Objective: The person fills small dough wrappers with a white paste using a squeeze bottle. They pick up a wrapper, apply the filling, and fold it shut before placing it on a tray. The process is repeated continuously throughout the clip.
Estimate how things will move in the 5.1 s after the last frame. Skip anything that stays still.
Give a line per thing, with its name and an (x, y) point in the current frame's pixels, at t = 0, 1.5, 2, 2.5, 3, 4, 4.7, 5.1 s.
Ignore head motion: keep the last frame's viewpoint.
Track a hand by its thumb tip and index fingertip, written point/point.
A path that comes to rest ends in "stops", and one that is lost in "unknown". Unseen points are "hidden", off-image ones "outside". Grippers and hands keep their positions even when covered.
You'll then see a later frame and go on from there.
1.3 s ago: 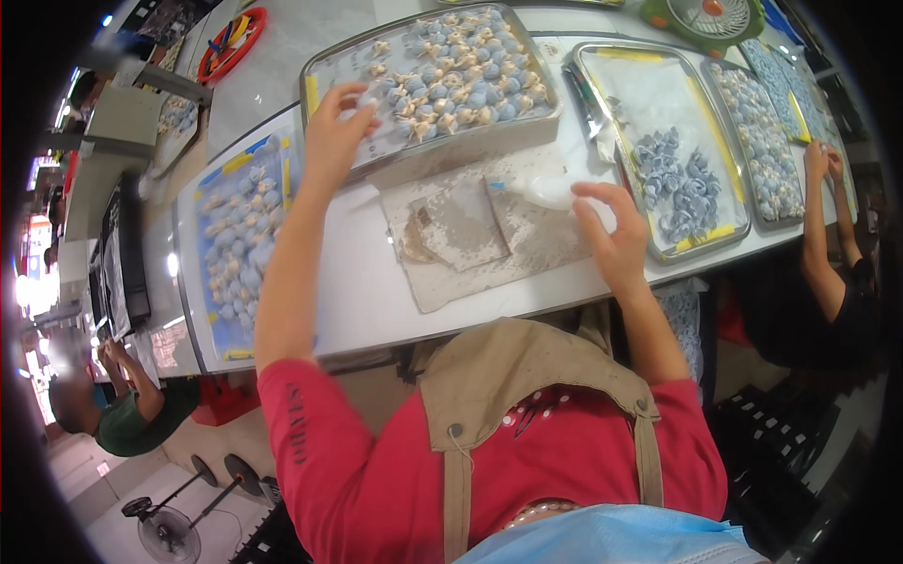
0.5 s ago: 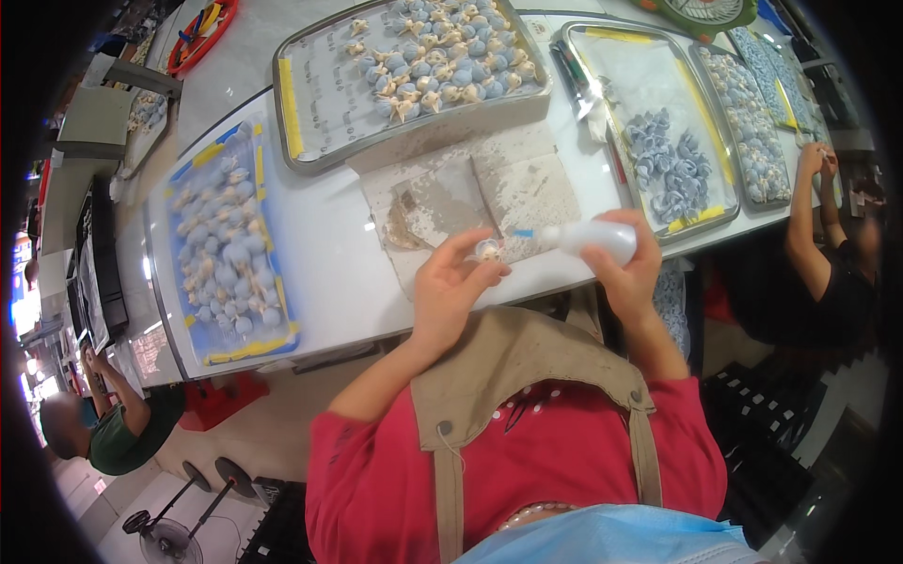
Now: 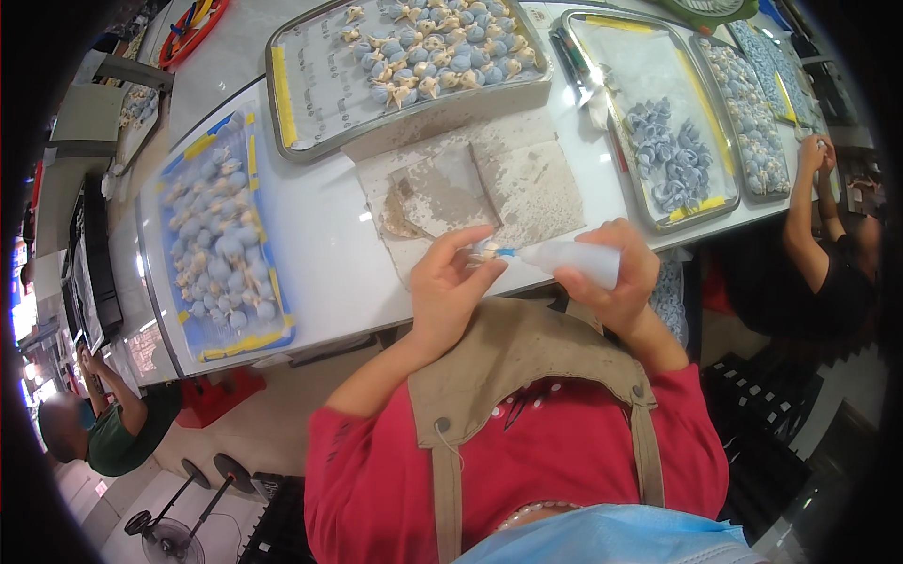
white squeeze bottle with blue tip: (576, 261) (536, 169) stops
small blue and cream ball: (480, 255) (473, 246) (496, 251) (514, 258) (497, 256) (506, 269) (521, 297) (493, 278)
small curved blue shell piece: hidden hidden (614, 75) (529, 261) (505, 255) (512, 268) (526, 294) (500, 276)
left hand: (497, 266)/(484, 228) (477, 266)/(470, 223) (499, 268)/(492, 229) (501, 257)/(510, 231) (500, 270)/(498, 230) (508, 282)/(508, 247) (521, 314)/(527, 285) (473, 289)/(474, 259)
right hand: (558, 270)/(584, 241) (591, 144)/(592, 136) (623, 92)/(612, 73) (521, 275)/(534, 245) (520, 274)/(522, 252) (524, 274)/(519, 236) (528, 311)/(508, 269) (504, 285)/(491, 248)

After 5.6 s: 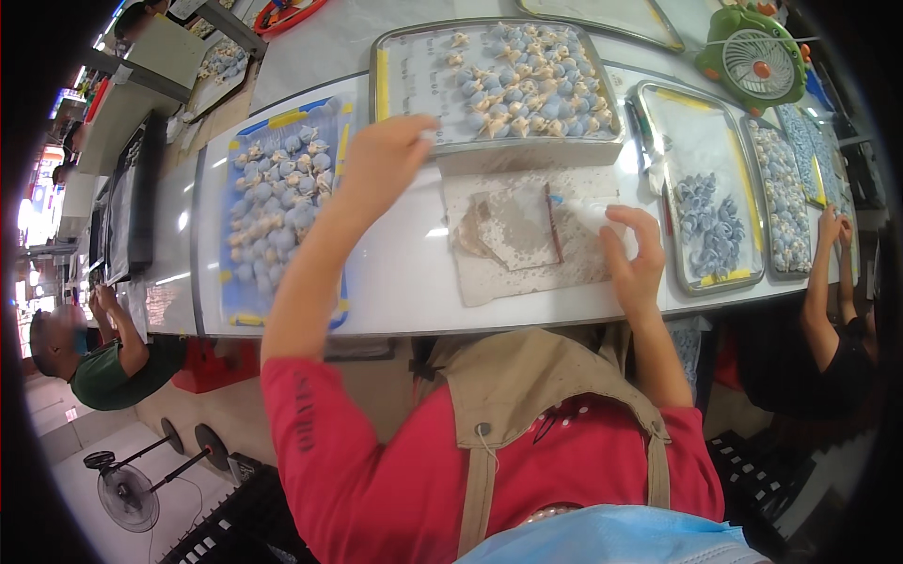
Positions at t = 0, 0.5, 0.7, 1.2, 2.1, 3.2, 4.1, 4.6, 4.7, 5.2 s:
white squeeze bottle with blue tip: (598, 219) (598, 219) (598, 219) (615, 224) (626, 304) (634, 288) (601, 222) stops
small blue and cream ball: hidden (462, 121) (472, 119) (514, 227) (544, 285) (535, 277) (550, 283) (558, 293) (558, 291) (558, 281)
small curved blue shell piece: hidden hidden hidden hidden hidden hidden (670, 140) (637, 187) (628, 200) (564, 280)
left hand: (417, 144)/(424, 126) (457, 127)/(466, 108) (470, 127)/(476, 109) (516, 231)/(517, 208) (553, 301)/(549, 270) (535, 290)/(528, 260) (551, 298)/(550, 264) (570, 305)/(571, 268) (566, 299)/(568, 268) (561, 299)/(564, 260)
right hand: (609, 232)/(614, 216) (600, 225)/(616, 200) (593, 231)/(613, 199) (603, 235)/(618, 221) (609, 310)/(634, 292) (622, 284)/(641, 272) (662, 145)/(665, 125) (595, 308)/(568, 278) (590, 305)/(565, 278) (578, 301)/(583, 286)

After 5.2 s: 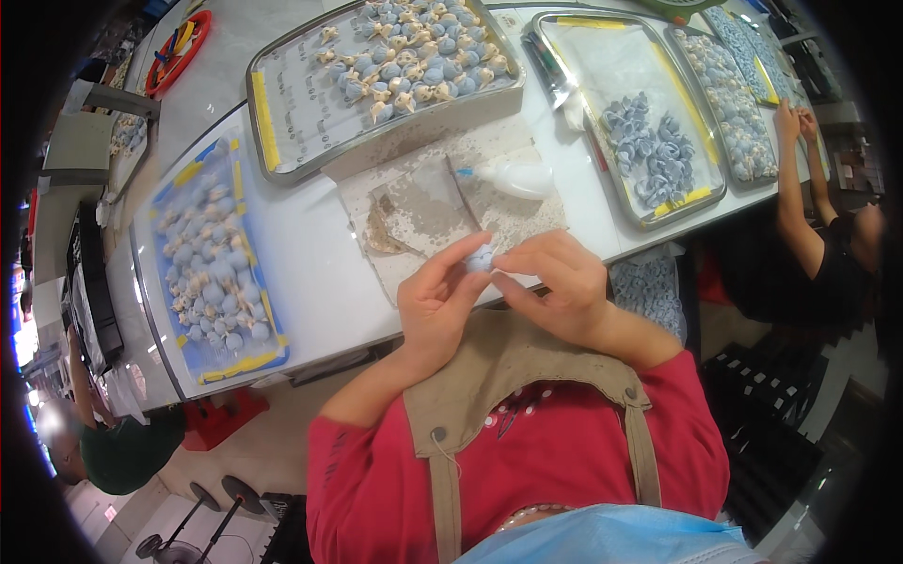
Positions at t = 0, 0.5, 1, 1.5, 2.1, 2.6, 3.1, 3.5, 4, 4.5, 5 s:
small blue and cream ball: (478, 259) (481, 260) (487, 250) (486, 258) (497, 269) (499, 281) (500, 267) (502, 268) (497, 272) (603, 97) hidden
small curved blue shell piece: (485, 257) (487, 258) (493, 247) (491, 257) (502, 267) (505, 279) (505, 266) (506, 267) (502, 270) (604, 95) hidden
left hand: (487, 278)/(480, 234) (489, 274)/(483, 239) (491, 265)/(487, 227) (486, 271)/(488, 236) (494, 292)/(490, 249) (490, 297)/(489, 268) (494, 288)/(490, 257) (490, 292)/(486, 250) (488, 286)/(485, 253) (446, 276)/(446, 244) (316, 247)/(329, 229)
right hand: (509, 274)/(505, 260) (515, 273)/(513, 259) (512, 264)/(518, 248) (510, 265)/(520, 239) (507, 285)/(499, 244) (510, 294)/(506, 268) (506, 282)/(507, 258) (516, 283)/(506, 250) (508, 283)/(497, 250) (600, 110)/(605, 88) (484, 219)/(478, 179)

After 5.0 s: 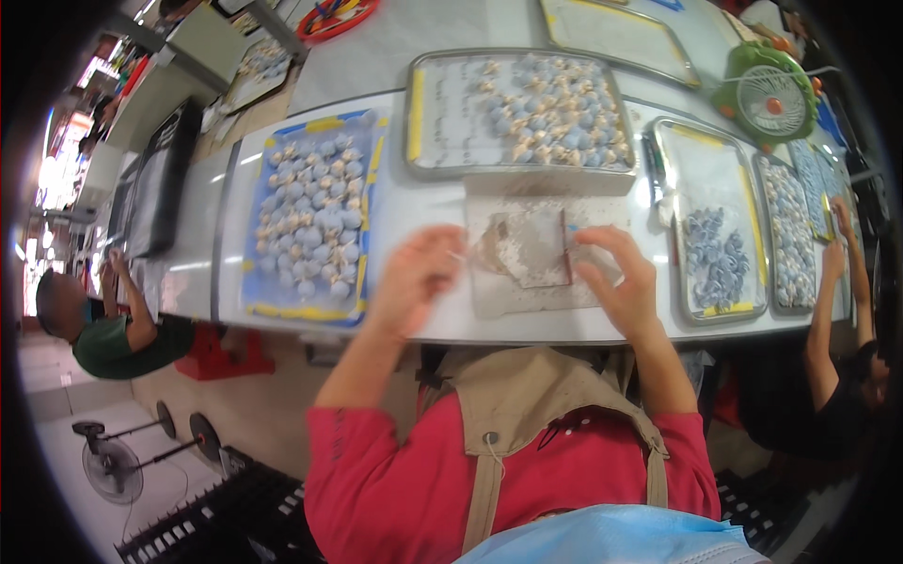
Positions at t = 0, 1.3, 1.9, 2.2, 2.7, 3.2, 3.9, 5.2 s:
white squeeze bottle with blue tip: (604, 258) (619, 267) (636, 329) (627, 327) (637, 324) (642, 292) (609, 246) (609, 246)
left hand: (441, 237)/(454, 228) (551, 302)/(549, 274) (559, 318)/(557, 287) (557, 319)/(556, 288) (559, 314)/(555, 288) (550, 309)/(548, 281) (556, 308)/(555, 281) (571, 301)/(573, 272)
right hand: (582, 269)/(590, 236) (608, 276)/(627, 260) (617, 332)/(648, 314) (609, 330)/(638, 313) (619, 325)/(646, 312) (632, 289)/(649, 280) (705, 210)/(709, 207) (621, 279)/(621, 260)

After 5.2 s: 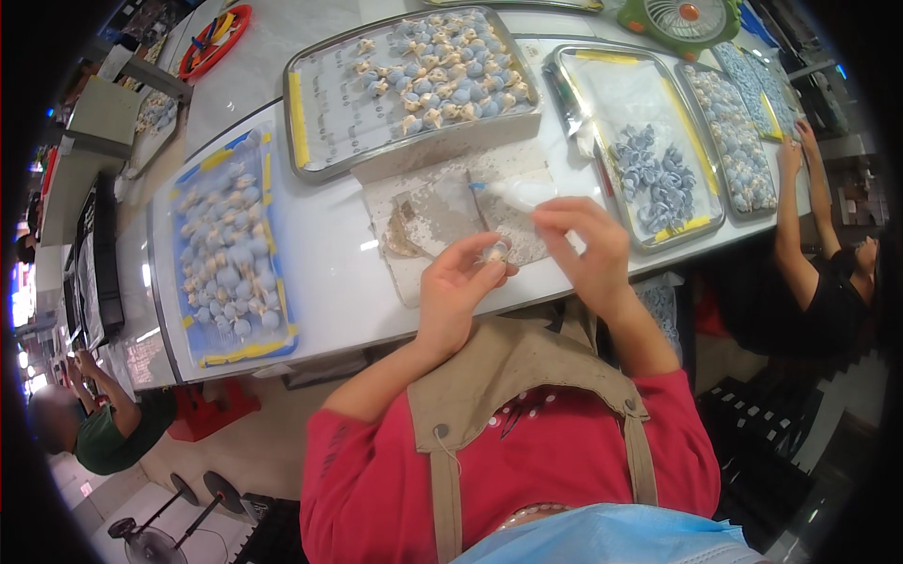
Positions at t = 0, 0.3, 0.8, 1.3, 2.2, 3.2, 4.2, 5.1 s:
blue plastic tray of round pieces: (231, 254) (231, 254) (231, 254) (231, 254) (231, 254) (231, 254) (229, 234) (201, 245)
small blue and cream ball: (495, 252) (503, 257) (500, 260) (500, 262) (511, 279) (518, 295) hidden hidden
small curved blue shell piece: hidden (545, 240) (515, 265) (506, 262) (518, 279) (523, 294) hidden hidden
left hand: (501, 267)/(497, 235) (505, 270)/(504, 240) (508, 277)/(502, 242) (503, 278)/(503, 244) (510, 295)/(513, 260) (515, 311)/(524, 288) (278, 233)/(250, 203) (245, 260)/(237, 221)
right hand: (550, 230)/(544, 209) (541, 243)/(540, 229) (530, 264)/(524, 253) (527, 274)/(525, 261) (523, 290)/(519, 249) (523, 311)/(512, 275) (515, 270)/(500, 254) (551, 82)/(548, 73)

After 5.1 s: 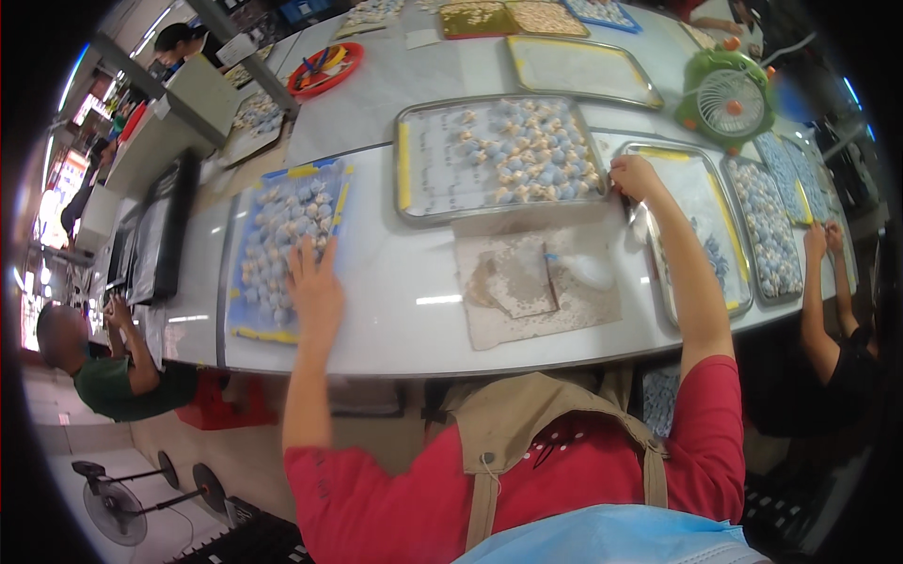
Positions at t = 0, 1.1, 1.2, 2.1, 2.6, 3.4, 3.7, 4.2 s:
large metal tray of blue and cream pieces: (499, 155) (404, 225) (401, 232) (388, 243) stops
blue plastic tray of round pieces: (286, 251) (259, 237) stops
stained cardboard sheet: (536, 279) (536, 279) (536, 279) (536, 279) (536, 279) (543, 263) (539, 255) (539, 255)
left hand: (327, 277)/(330, 240) (376, 326)/(360, 300) (383, 335)/(364, 312) (407, 358)/(375, 343) (416, 354)/(380, 341) (511, 303)/(517, 292) (479, 292)/(480, 273) (489, 303)/(485, 284)
right hand: (611, 174)/(609, 166) (529, 154)/(521, 138) (547, 184)/(538, 164) (579, 220)/(576, 213) (465, 210)/(456, 185) (591, 288)/(601, 253) (586, 276)/(595, 246) (589, 288)/(596, 270)

